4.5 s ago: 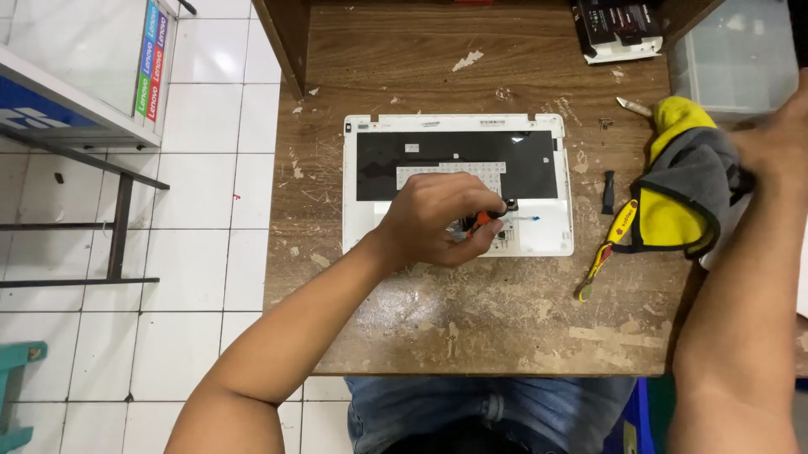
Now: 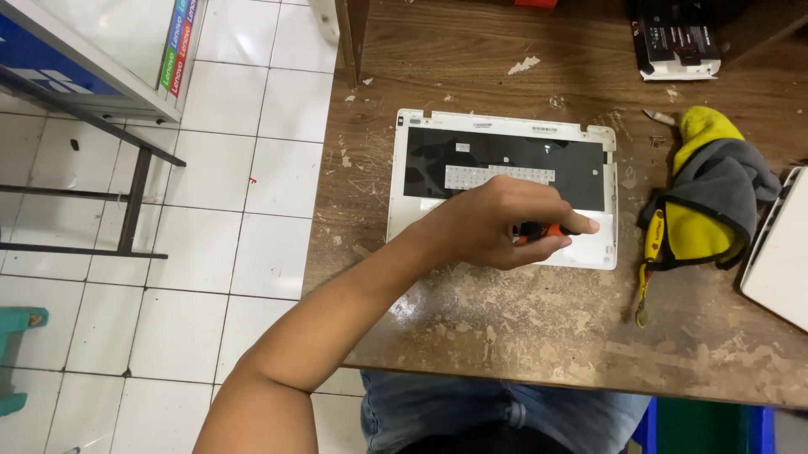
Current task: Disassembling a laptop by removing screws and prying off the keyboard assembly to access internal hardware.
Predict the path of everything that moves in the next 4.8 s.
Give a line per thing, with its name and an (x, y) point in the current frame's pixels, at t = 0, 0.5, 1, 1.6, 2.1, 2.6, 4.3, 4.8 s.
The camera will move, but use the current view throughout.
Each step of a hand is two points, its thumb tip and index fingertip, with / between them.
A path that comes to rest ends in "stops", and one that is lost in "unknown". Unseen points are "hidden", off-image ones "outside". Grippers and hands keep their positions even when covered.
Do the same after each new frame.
orange and black screwdriver: (545, 231) (545, 229) (542, 223) (564, 216) (553, 221) (554, 223) (556, 226) hidden
left hand: (572, 241)/(587, 233) (573, 236)/(579, 227) (574, 242)/(573, 219) (570, 206)/(587, 202) (570, 212)/(588, 207) (575, 219)/(598, 212) (573, 219)/(577, 207) (582, 220)/(584, 214)

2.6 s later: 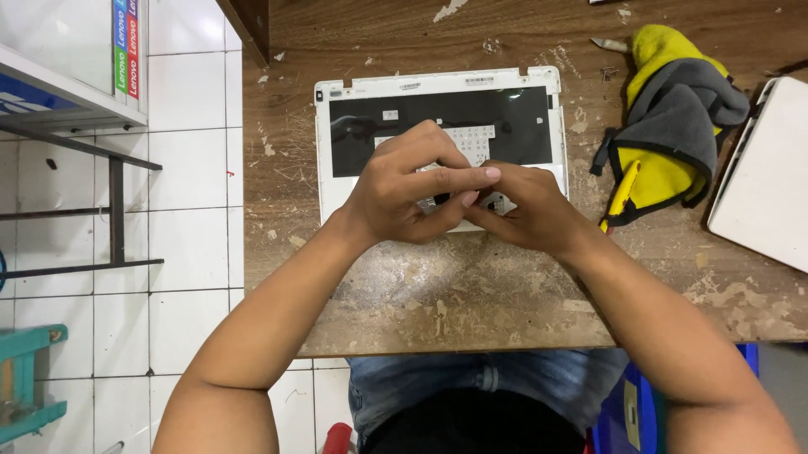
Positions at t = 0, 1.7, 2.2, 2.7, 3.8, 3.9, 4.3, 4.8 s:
left hand: (476, 190)/(499, 178) (483, 187)/(483, 174) (492, 188)/(491, 181) (489, 189)/(488, 181) (472, 217)/(439, 183) (471, 214)/(437, 182) (462, 227)/(452, 201) (456, 220)/(448, 211)

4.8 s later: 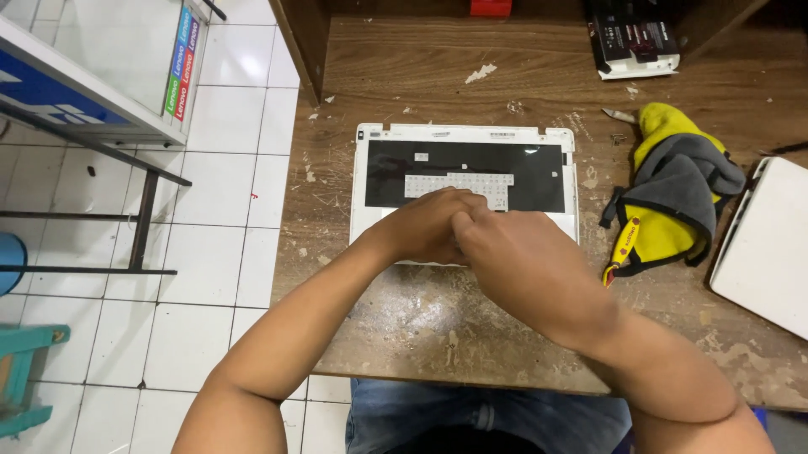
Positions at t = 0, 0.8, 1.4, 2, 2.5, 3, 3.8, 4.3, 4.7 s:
orange and black screwdriver: (462, 233) (463, 234) (463, 240) (467, 237) hidden hidden (470, 228) (471, 214) (480, 213)
left hand: (472, 252)/(466, 242) (482, 265)/(481, 241) (476, 265)/(473, 246) (473, 260)/(467, 241) (469, 259)/(482, 231) (461, 254)/(479, 229) (479, 258)/(486, 236) (484, 235)/(491, 216) (479, 235)/(482, 220)
right hand: (492, 241)/(481, 251) (480, 248)/(478, 227) (498, 230)/(500, 239) (501, 235)/(509, 253) (484, 227)/(486, 236) (483, 223)/(485, 238) (501, 230)/(498, 223) (486, 208)/(494, 196) (503, 202)/(514, 205)

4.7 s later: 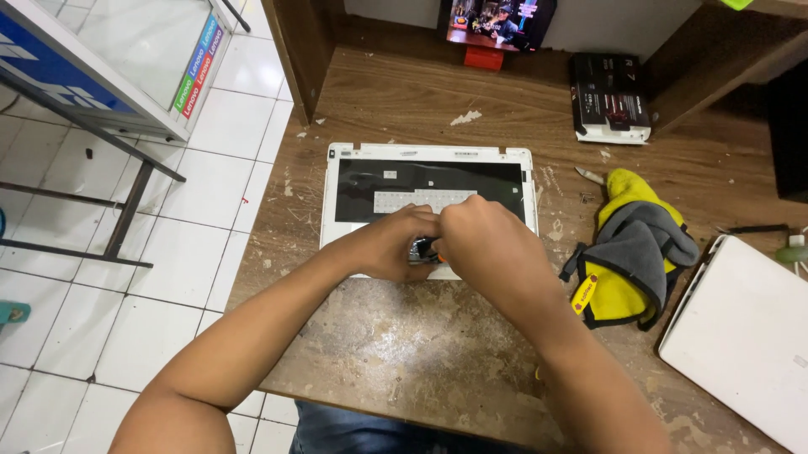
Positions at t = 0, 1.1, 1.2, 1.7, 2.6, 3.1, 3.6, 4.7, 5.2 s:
orange and black screwdriver: (433, 251) (428, 250) (428, 248) (425, 250) (424, 249) (420, 247) (486, 241) (457, 249) (454, 249)
left hand: (435, 271)/(438, 257) (428, 265)/(436, 259) (428, 265)/(437, 259) (434, 273)/(435, 260) (438, 274)/(448, 253) (440, 274)/(448, 255) (435, 262)/(438, 257) stops
right hand: (456, 244)/(466, 248) (456, 243)/(466, 263) (457, 241)/(467, 263) (456, 249)/(464, 264) (457, 251)/(455, 259) (449, 254)/(449, 262) (485, 247)/(496, 251) (474, 248)/(445, 252) (472, 249)/(446, 254)

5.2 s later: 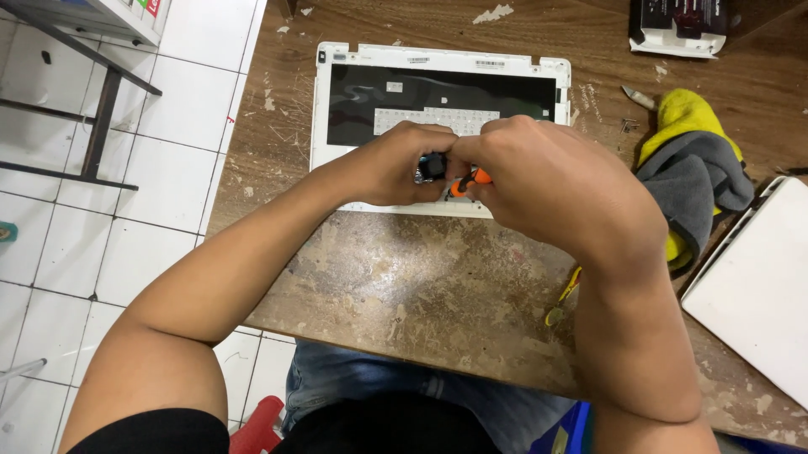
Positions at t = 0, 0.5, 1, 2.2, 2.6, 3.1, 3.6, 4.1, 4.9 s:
orange and black screwdriver: (472, 180) (468, 185) (460, 189) (429, 154) (444, 189) (434, 187) (499, 179) (544, 161) (601, 177)
white laptop keyboard assembly: (441, 131) (441, 131) (441, 131) (441, 131) (441, 131) (441, 131) (441, 131) (441, 165) (439, 164)
left hand: (442, 190)/(450, 185) (442, 189)/(454, 185) (442, 197)/(454, 189) (450, 174)/(459, 153) (447, 190)/(467, 170) (444, 198)/(459, 185) (455, 203)/(458, 195) (448, 234)/(453, 227) (444, 226)/(463, 180)
right hand: (495, 181)/(462, 187) (509, 179)/(468, 195) (517, 185)/(501, 209) (486, 181)/(465, 189) (495, 190)/(477, 197) (446, 196)/(450, 174) (502, 187)/(507, 197) (549, 167)/(547, 174) (596, 194)/(612, 192)

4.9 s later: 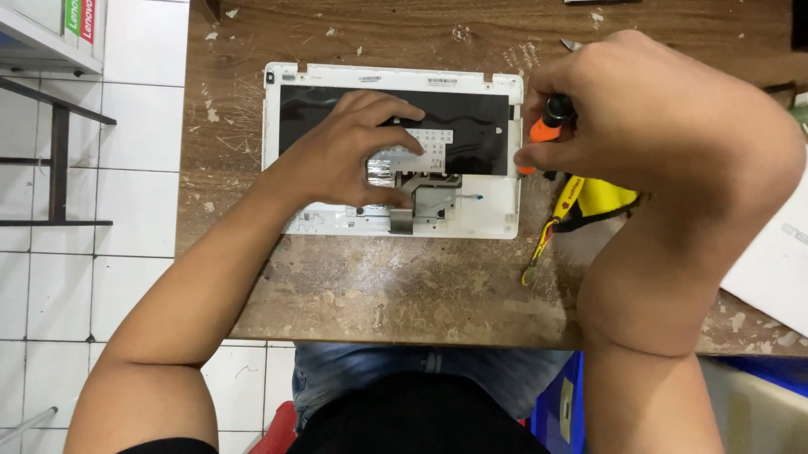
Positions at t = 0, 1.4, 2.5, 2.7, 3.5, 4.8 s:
orange and black screwdriver: (543, 135) (440, 151) (446, 169) (446, 160) (448, 159) (450, 189)
yellow-handled small brush: (555, 221) (563, 222) (534, 206) (527, 206) (553, 224) (623, 164)
small black strip: (557, 155) (557, 155) (557, 155) (557, 155) (557, 155) (544, 144)
left hand: (408, 209)/(419, 160) (426, 170)/(400, 174) (433, 195)/(416, 191) (423, 189)/(411, 187) (436, 188)/(417, 185) (440, 239)/(430, 192)
right hand: (540, 152)/(556, 147) (554, 248)/(539, 232) (521, 198)/(523, 198) (512, 196)/(513, 198) (527, 214)/(527, 205) (551, 157)/(552, 135)

